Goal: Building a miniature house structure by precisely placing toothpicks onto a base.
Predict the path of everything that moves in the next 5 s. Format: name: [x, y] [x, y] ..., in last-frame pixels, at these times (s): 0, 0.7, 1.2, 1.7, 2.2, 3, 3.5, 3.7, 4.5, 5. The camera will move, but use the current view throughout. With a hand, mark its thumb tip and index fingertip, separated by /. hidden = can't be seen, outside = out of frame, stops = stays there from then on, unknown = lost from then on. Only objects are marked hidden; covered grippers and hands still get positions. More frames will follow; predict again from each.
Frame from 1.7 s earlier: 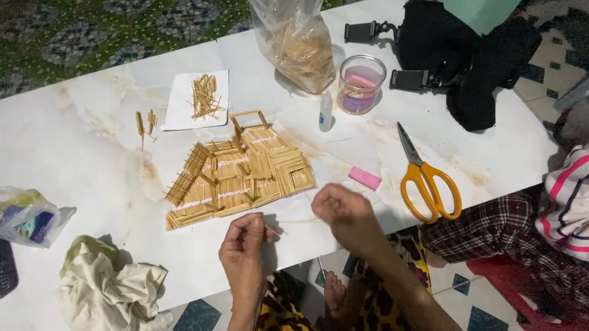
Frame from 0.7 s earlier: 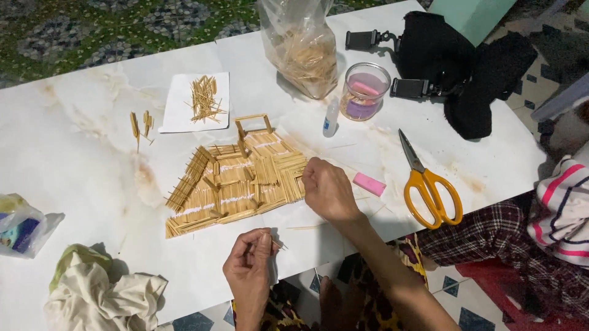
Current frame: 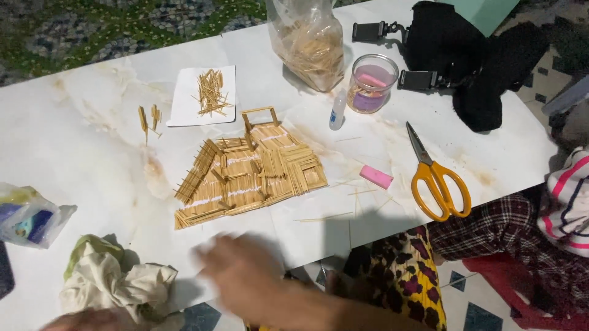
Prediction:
crumpled white and green cloth: [115, 281] [113, 294] [131, 285] stops
thin wooden toothpick: [337, 215] [337, 215] [337, 215] [329, 202] [317, 198] [313, 196] [312, 198] [311, 196] [321, 186] [327, 178]
left hand: [135, 322]/[145, 315] [64, 307]/[69, 300] [299, 252]/[298, 246] [301, 243]/[292, 230] [299, 241]/[291, 229] [295, 243]/[287, 231] stops
right hand: [213, 269]/[198, 250] [172, 297]/[155, 282] [318, 254]/[315, 258] [359, 197]/[347, 197] [343, 181]/[335, 186] [335, 179]/[328, 184] [330, 179]/[328, 185] [331, 178]/[326, 184] [340, 168]/[334, 175] [338, 187]/[343, 186]

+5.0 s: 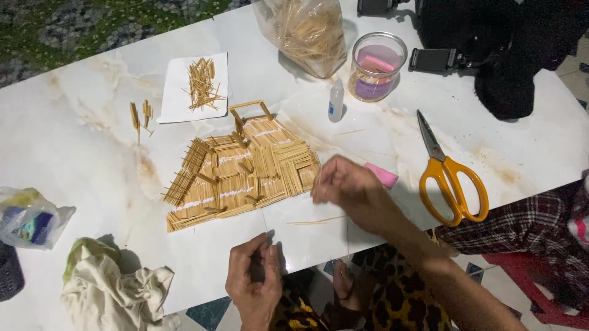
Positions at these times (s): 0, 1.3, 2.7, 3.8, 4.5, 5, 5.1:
thin wooden toothpick: [318, 177] [304, 195] [299, 195] hidden hidden hidden hidden
right hand: [319, 194]/[325, 193] [312, 203]/[307, 207] [304, 202]/[303, 205] [309, 210]/[310, 213] [308, 176]/[302, 176] [328, 180]/[323, 181] [336, 188]/[330, 190]

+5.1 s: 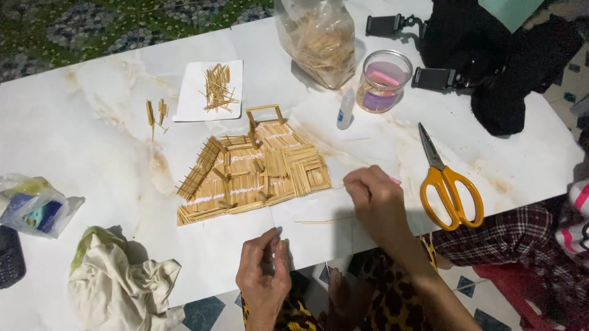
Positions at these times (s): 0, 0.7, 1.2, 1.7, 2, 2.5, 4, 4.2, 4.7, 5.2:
small bunch of toothpicks: hidden hidden hidden hidden hidden hidden hidden hidden [298, 235] [280, 228]
thin wooden toothpick: [352, 236] [352, 236] [352, 236] [354, 234] [360, 201] [317, 168] [322, 168] hidden hidden hidden
left hand: [282, 246]/[276, 230] [294, 243]/[287, 228] [293, 245]/[286, 230] [292, 245]/[286, 231] [290, 246]/[284, 231] [287, 245]/[280, 231] [286, 245]/[282, 231] [293, 248]/[282, 231] [294, 248]/[297, 239] [277, 243]/[276, 234]
right hand: [350, 184]/[345, 186] [360, 261]/[359, 241] [363, 259]/[364, 258] [370, 257]/[368, 253] [382, 207]/[376, 210] [333, 168]/[330, 166] [332, 164]/[334, 166] [330, 190]/[329, 194] [330, 197]/[323, 188] [327, 167]/[308, 160]

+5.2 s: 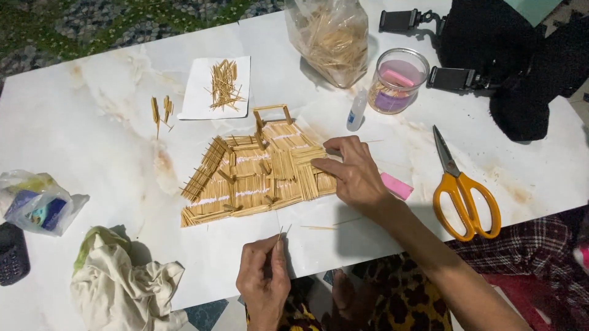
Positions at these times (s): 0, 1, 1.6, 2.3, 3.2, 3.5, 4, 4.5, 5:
right hand: [334, 170]/[314, 162] [332, 173]/[322, 173] [345, 174]/[331, 176] [344, 174]/[329, 176] [332, 175]/[322, 177] [332, 177]/[324, 181] [328, 175]/[325, 179] [339, 177]/[336, 182] [331, 181]/[330, 182]

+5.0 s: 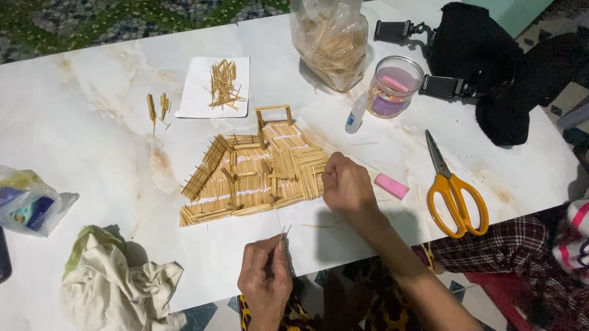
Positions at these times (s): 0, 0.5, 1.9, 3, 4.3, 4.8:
crumpled white and green cloth: [117, 279] [117, 279] [96, 287] [136, 279] [127, 281] [127, 281]
small bunch of toothpicks: [284, 233] [284, 232] [31, 303] [104, 264] hidden hidden
thin wooden toothpick: hidden hidden hidden hidden [339, 180] [322, 172]
left hand: [281, 247]/[280, 239] [280, 249]/[279, 238] [48, 311]/[49, 310] [113, 281]/[106, 271] [272, 253]/[270, 241] [274, 252]/[269, 239]
right hand: [331, 178]/[330, 178] [328, 179]/[328, 182] [140, 317]/[110, 288] [199, 285]/[195, 295] [346, 181]/[344, 177] [331, 171]/[329, 170]

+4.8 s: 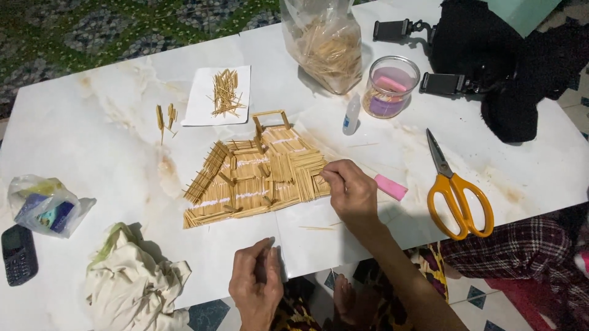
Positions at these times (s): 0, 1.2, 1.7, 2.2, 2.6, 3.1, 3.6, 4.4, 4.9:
right hand: [328, 174]/[325, 172] [325, 180]/[321, 179] [328, 185]/[324, 185] [322, 189]/[318, 190] [326, 186]/[323, 186] [328, 180]/[325, 180] stops

